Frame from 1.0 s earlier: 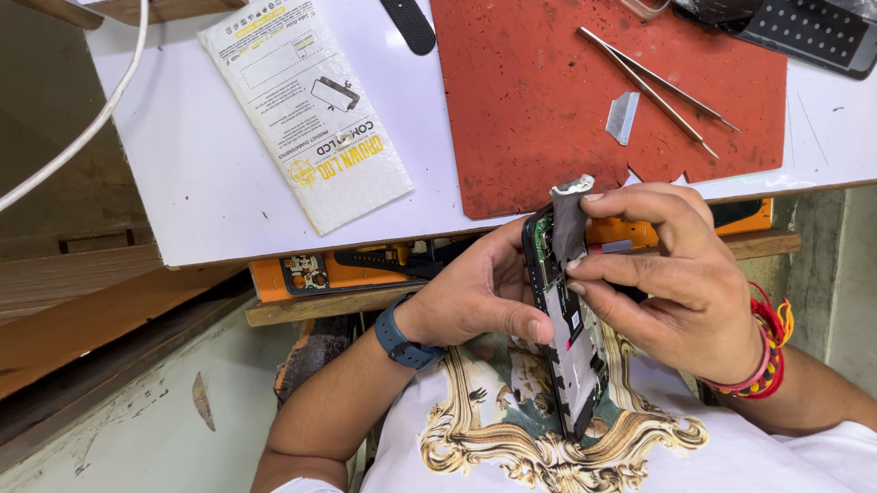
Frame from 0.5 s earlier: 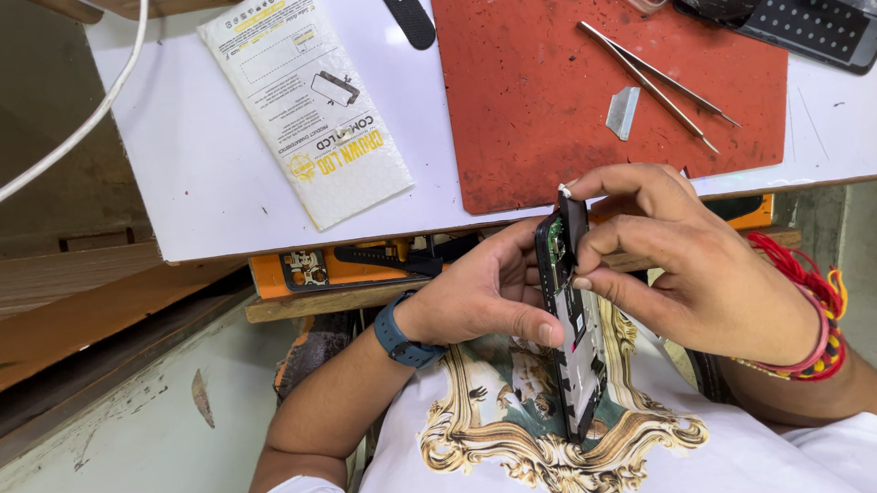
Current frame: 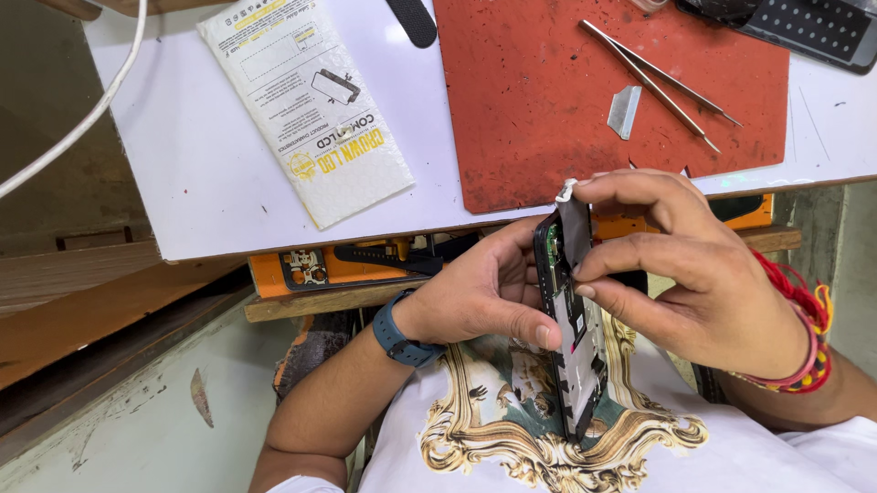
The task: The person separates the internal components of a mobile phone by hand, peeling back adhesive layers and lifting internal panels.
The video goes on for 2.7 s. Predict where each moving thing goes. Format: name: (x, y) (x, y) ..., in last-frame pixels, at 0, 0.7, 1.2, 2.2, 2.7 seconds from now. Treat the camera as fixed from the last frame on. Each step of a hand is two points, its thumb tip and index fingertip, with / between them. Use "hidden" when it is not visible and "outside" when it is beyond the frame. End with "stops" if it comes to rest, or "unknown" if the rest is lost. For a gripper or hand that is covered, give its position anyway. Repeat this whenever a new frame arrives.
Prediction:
opened black smartphone: (571, 323) (566, 324) (566, 322) (565, 321) (504, 268)
left hand: (550, 334)/(584, 221) (546, 335)/(582, 216) (544, 333)/(581, 215) (549, 341)/(580, 219) (474, 295)/(505, 154)
right hand: (595, 297)/(588, 274) (582, 302)/(574, 279) (577, 299)/(575, 272) (591, 301)/(588, 280) (617, 286)/(629, 270)

